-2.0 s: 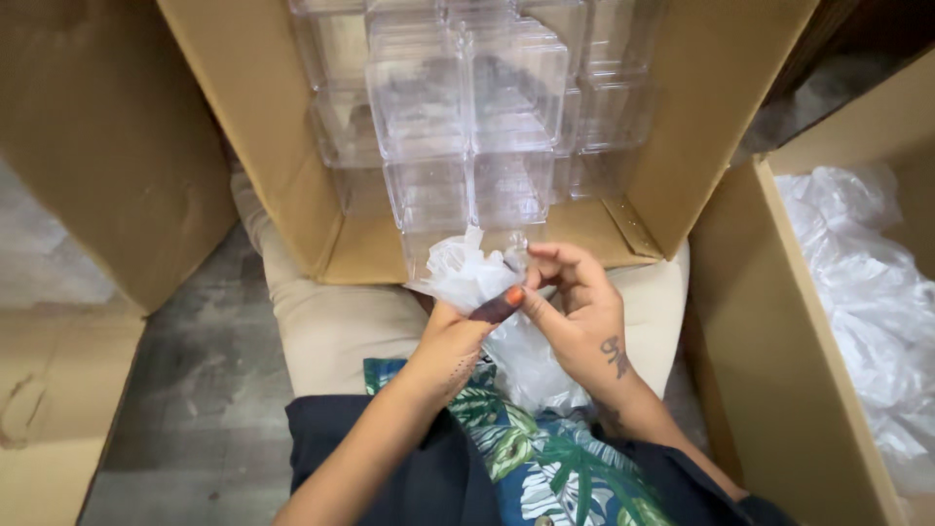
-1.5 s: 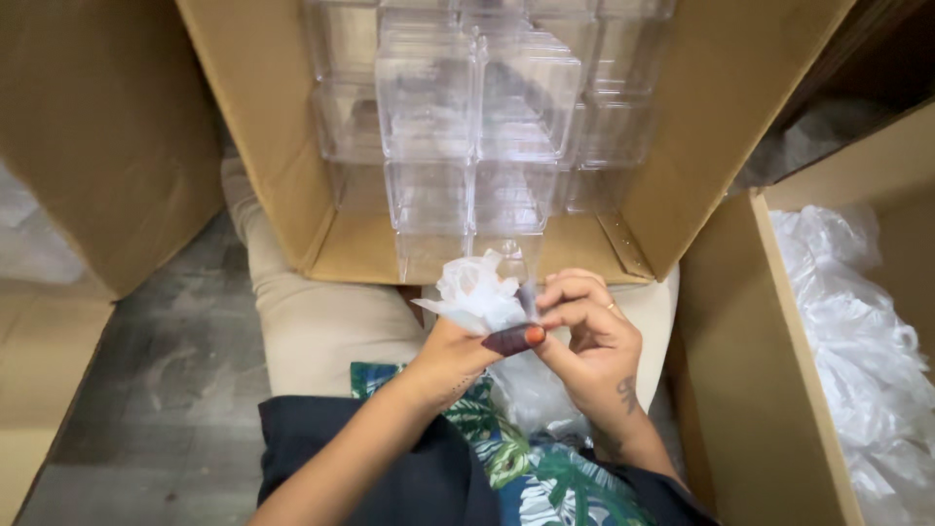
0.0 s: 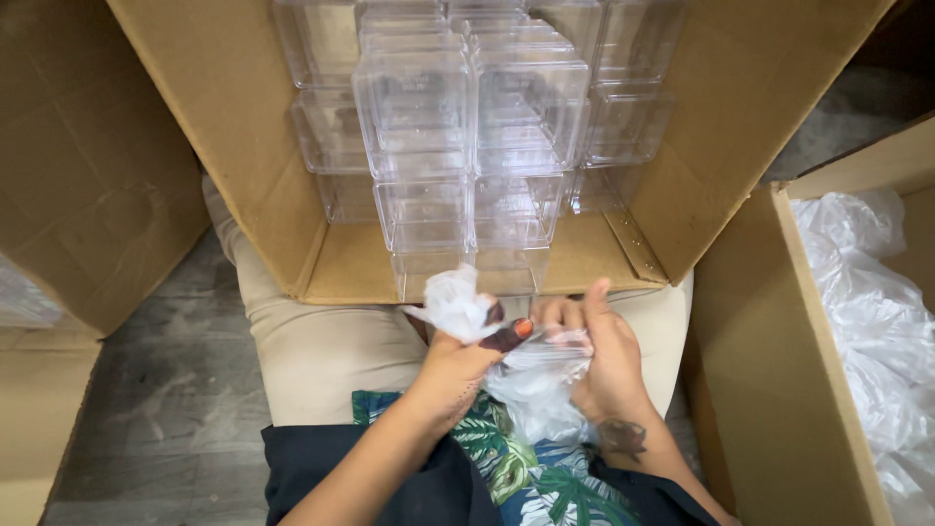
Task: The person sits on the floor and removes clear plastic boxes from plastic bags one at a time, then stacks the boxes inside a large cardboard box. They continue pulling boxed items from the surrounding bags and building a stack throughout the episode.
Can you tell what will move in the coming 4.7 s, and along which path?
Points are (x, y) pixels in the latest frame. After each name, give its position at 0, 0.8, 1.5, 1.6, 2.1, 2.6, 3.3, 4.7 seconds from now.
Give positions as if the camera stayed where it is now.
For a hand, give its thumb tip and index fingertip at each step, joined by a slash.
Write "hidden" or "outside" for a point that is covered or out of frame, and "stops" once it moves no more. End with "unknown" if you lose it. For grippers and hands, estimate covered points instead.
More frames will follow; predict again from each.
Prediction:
bunch of thin plastic bags: (489, 343) (488, 193) (497, 199) (499, 199) (524, 208) (587, 340) (565, 388) (575, 285)
clear plastic box: (532, 114) (532, 114) (529, 100) (536, 105) (605, 141) (666, 297) (646, 349) (613, 460)
thin translucent plastic bag: (544, 373) (549, 167) (565, 162) (581, 178) (693, 212) (684, 366) (689, 400) (641, 486)
left hand: (519, 335)/(504, 325) (499, 149)/(479, 154) (521, 147)/(465, 92) (526, 152)/(467, 88) (602, 220)/(576, 197) (621, 302)/(627, 288) (601, 328)/(614, 326) (641, 255)/(652, 253)
right hand: (610, 281)/(586, 342) (604, 84)/(623, 83) (597, 103)/(572, 66) (612, 123)/(590, 85) (744, 223)/(703, 144) (734, 333)/(714, 294) (673, 314)/(654, 307) (645, 391)/(587, 372)

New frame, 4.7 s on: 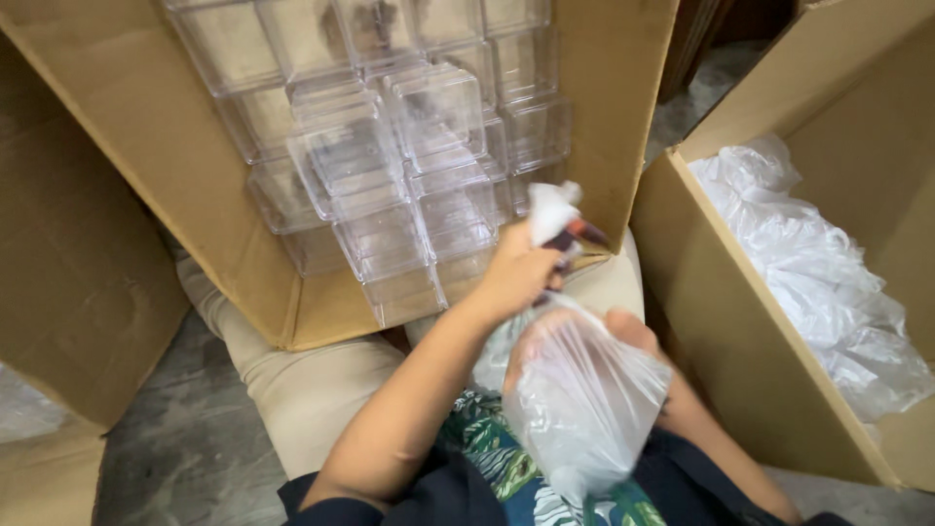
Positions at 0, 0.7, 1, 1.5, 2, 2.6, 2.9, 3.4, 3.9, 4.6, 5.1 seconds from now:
bunch of thin plastic bags: (529, 278) (513, 327) (520, 327) (515, 329) (506, 331) (492, 339) (468, 328) (450, 329) (444, 309) (475, 332) (497, 317)
clear plastic box: (584, 409) (805, 270) hidden hidden hidden hidden hidden hidden hidden hidden hidden
clear plastic box: (460, 216) (460, 216) (460, 216) (460, 216) (460, 216) (460, 216) (460, 216) (460, 216) (454, 204) (572, 329) (863, 236)
thin translucent plastic bag: (584, 402) (805, 261) (791, 233) (791, 233) (791, 233) (791, 233) (791, 233) (791, 233) (791, 233) (791, 233) hidden
thin translucent plastic bag: hidden hidden hidden hidden hidden hidden (486, 337) (501, 319) (474, 274) (579, 327) (863, 231)
left hand: (575, 236)/(585, 233) (519, 278)/(496, 245) (523, 283)/(512, 258) (511, 284)/(511, 272) (510, 287)/(499, 265) (452, 270)/(468, 273) (476, 281)/(471, 281) (444, 302)/(436, 296) (426, 235)/(397, 222) (483, 268)/(486, 260) (484, 300)/(471, 237)
right hand: (595, 342)/(548, 343) (867, 253)/(876, 256) (624, 272)/(623, 244) (556, 286)/(553, 283) (534, 285)/(528, 285) (563, 249)/(549, 267) (504, 303)/(498, 301) (555, 242)/(564, 259) (477, 203)/(480, 181) (567, 237)/(538, 247) (919, 231)/(907, 220)

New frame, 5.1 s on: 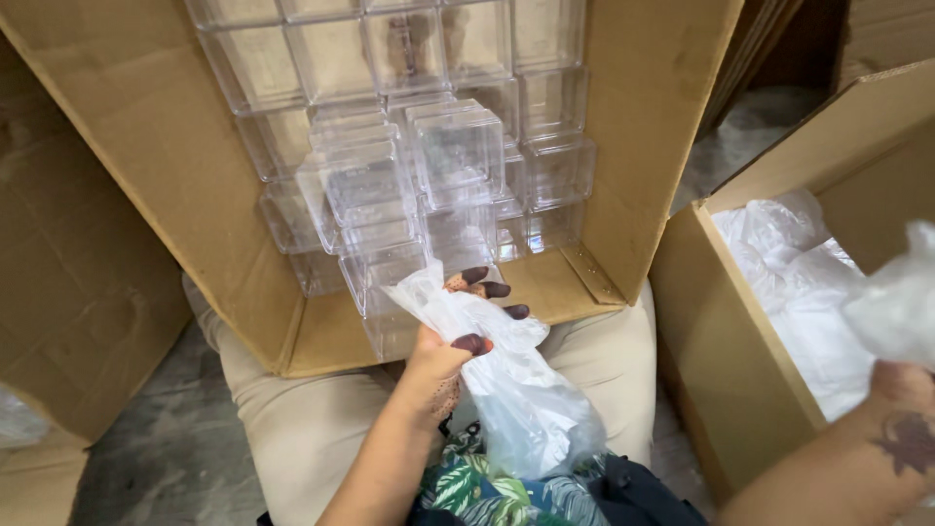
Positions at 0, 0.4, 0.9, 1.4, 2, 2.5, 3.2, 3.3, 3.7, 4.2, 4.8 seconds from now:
bunch of thin plastic bags: (504, 365) (507, 371) (492, 371) (494, 371) (470, 383) (489, 393) (472, 347) (474, 352) (512, 396) (498, 386) (498, 387)
clear plastic box: (467, 278) (467, 278) (467, 278) (467, 278) (467, 278) (523, 359) (530, 432) (563, 397) (880, 290) hidden hidden
thin translucent plastic bag: (898, 304) (897, 314) (879, 276) (879, 276) (879, 276) (879, 276) (879, 276) (879, 276) hidden hidden hidden
thin translucent plastic bag: hidden hidden hidden (528, 395) (526, 388) (544, 413) (527, 419) (571, 379) (869, 282) (841, 245) hidden
left hand: (492, 347)/(483, 277) (507, 329)/(502, 294) (503, 341)/(499, 324) (480, 331)/(496, 330) (448, 349)/(461, 335) (485, 380)/(485, 339) (500, 351)/(504, 332) (503, 366)/(497, 322) (499, 351)/(500, 322) (494, 351)/(486, 322) (506, 363)/(478, 350)
right hand: outside outside (515, 355)/(516, 319) (557, 331)/(534, 348) (499, 310)/(495, 271) (538, 335)/(519, 320) (567, 324)/(559, 339) (635, 310)/(622, 310) (867, 300)/(846, 297) (516, 353)/(514, 341) (527, 355)/(523, 336)

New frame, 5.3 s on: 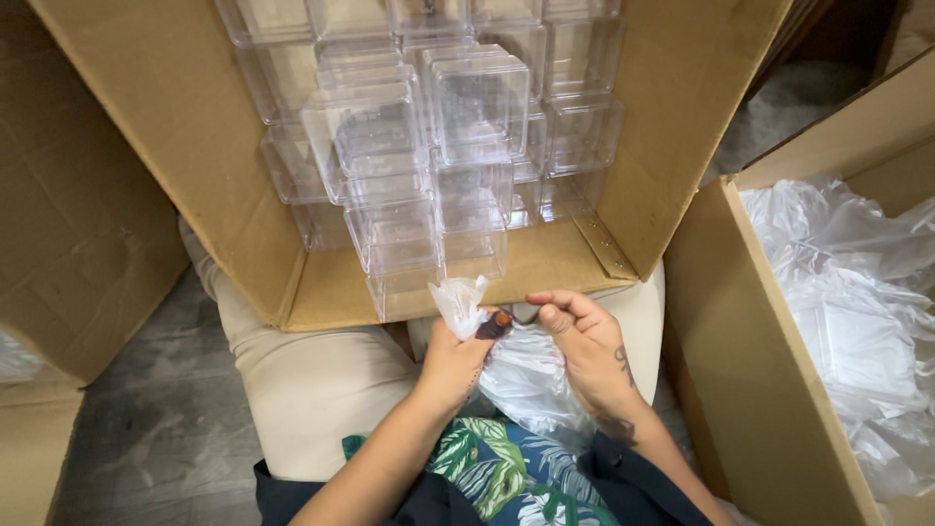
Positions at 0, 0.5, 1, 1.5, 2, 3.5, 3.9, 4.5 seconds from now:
bunch of thin plastic bags: (500, 358) (491, 364) (496, 367) (450, 349) (355, 217) (382, 277) (392, 280) (470, 334)
clear plastic box: (394, 237) (394, 237) (394, 237) (394, 237) hidden (398, 237) (427, 229) (529, 328)
thin translucent plastic bag: (529, 373) (532, 390) (543, 380) (503, 368) (388, 234) (870, 282) (870, 282) hidden
left hand: (503, 322)/(506, 322) (488, 341)/(483, 325) (510, 349)/(509, 337) (452, 327)/(427, 313) (352, 161)/(325, 142) (451, 255)/(328, 212) (456, 275)/(374, 208) (532, 402)/(490, 259)
right hand: (546, 314)/(534, 307) (540, 337)/(535, 347) (616, 261)/(597, 329) (577, 247)/(580, 285) (402, 135)/(396, 78) (933, 288)/(919, 285) (685, 251)/(721, 235) (551, 402)/(569, 277)

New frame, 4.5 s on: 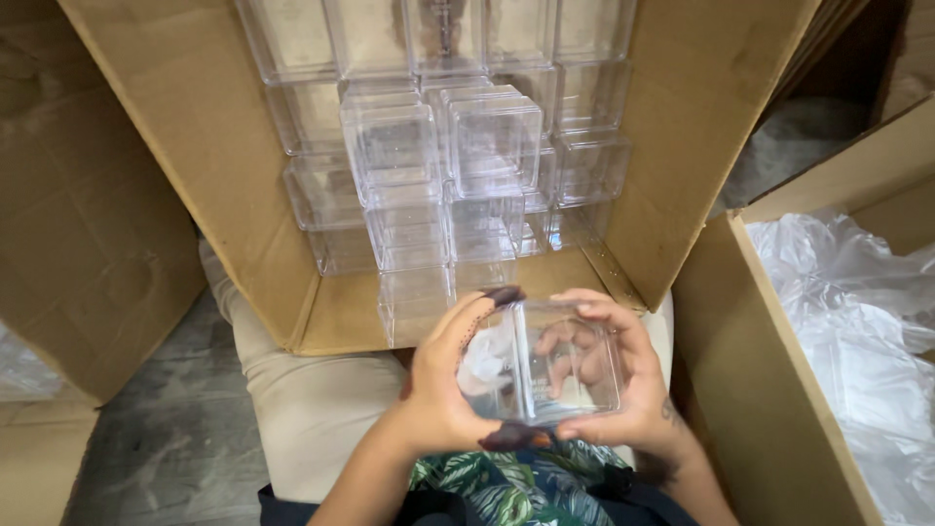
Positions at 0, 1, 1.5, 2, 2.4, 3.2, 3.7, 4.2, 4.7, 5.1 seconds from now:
bunch of thin plastic bags: (482, 365) (453, 350) (453, 350) (403, 371) (433, 388) (443, 354) (467, 350) (468, 358) (478, 360) (483, 362)
clear plastic box: (541, 361) (501, 364) (494, 357) (529, 306) (513, 295) stops
left hand: (543, 437)/(503, 292) (518, 410)/(487, 289) (520, 415)/(488, 292) (421, 326)/(386, 304) (428, 343)/(411, 331) (454, 353)/(441, 275) (497, 354)/(499, 339) (505, 360)/(473, 348) (502, 353)/(504, 340) (505, 350)/(500, 330)
right hand: (562, 437)/(579, 311) (530, 441)/(534, 316) (520, 437)/(525, 317) (530, 344)/(553, 279) (522, 322)/(545, 300) (471, 391)/(474, 349) (518, 380)/(521, 337) (529, 368)/(532, 337) (527, 359)/(525, 360) (515, 375)/(518, 335)

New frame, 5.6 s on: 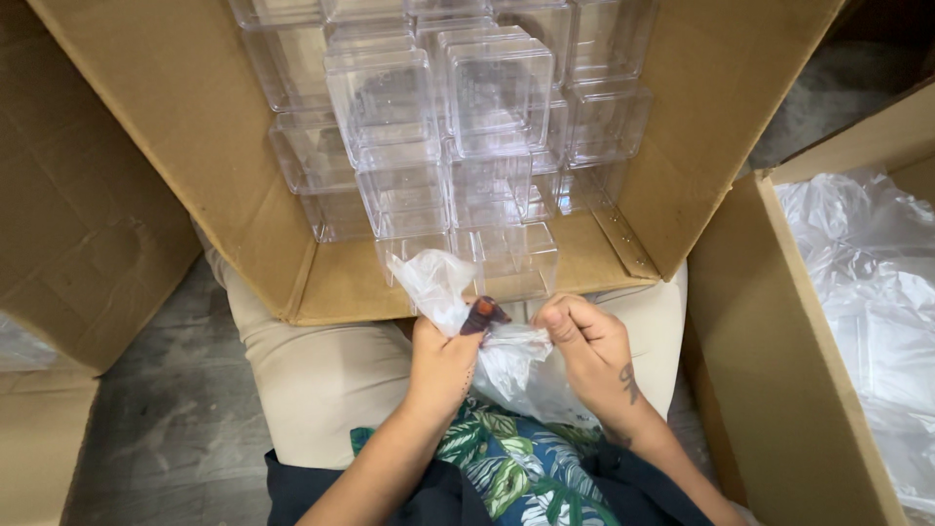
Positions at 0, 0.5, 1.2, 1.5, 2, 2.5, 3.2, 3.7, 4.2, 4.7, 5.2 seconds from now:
bunch of thin plastic bags: (479, 339) (482, 340) (481, 341) (488, 342) (484, 339) (485, 344) (484, 342) (480, 337) (466, 350) (480, 338) (487, 319)
clear plastic box: (520, 262) (520, 262) (520, 262) (520, 262) (520, 262) (520, 262) (520, 262) (520, 262) (520, 262) (527, 268) (532, 312)
thin translucent plastic bag: (526, 368) (526, 369) (525, 370) (525, 375) (532, 365) (526, 377) (525, 381) (524, 366) (535, 367) (573, 348) (553, 371)
left hand: (493, 310)/(499, 313) (498, 316)/(501, 305) (497, 313)/(494, 294) (504, 317)/(510, 309) (503, 316)/(496, 292) (507, 321)/(499, 309) (504, 321)/(497, 313) (486, 318)/(496, 313) (463, 350)/(454, 343) (486, 299)/(487, 295) (500, 314)/(506, 312)
right hand: (543, 315)/(539, 333) (538, 318)/(532, 308) (531, 320)/(527, 311) (536, 317)/(529, 336) (549, 305)/(553, 307) (528, 321)/(523, 315) (515, 342)/(516, 315) (552, 305)/(535, 328) (605, 317)/(602, 330) (548, 281)/(548, 260) (555, 299)/(536, 275)

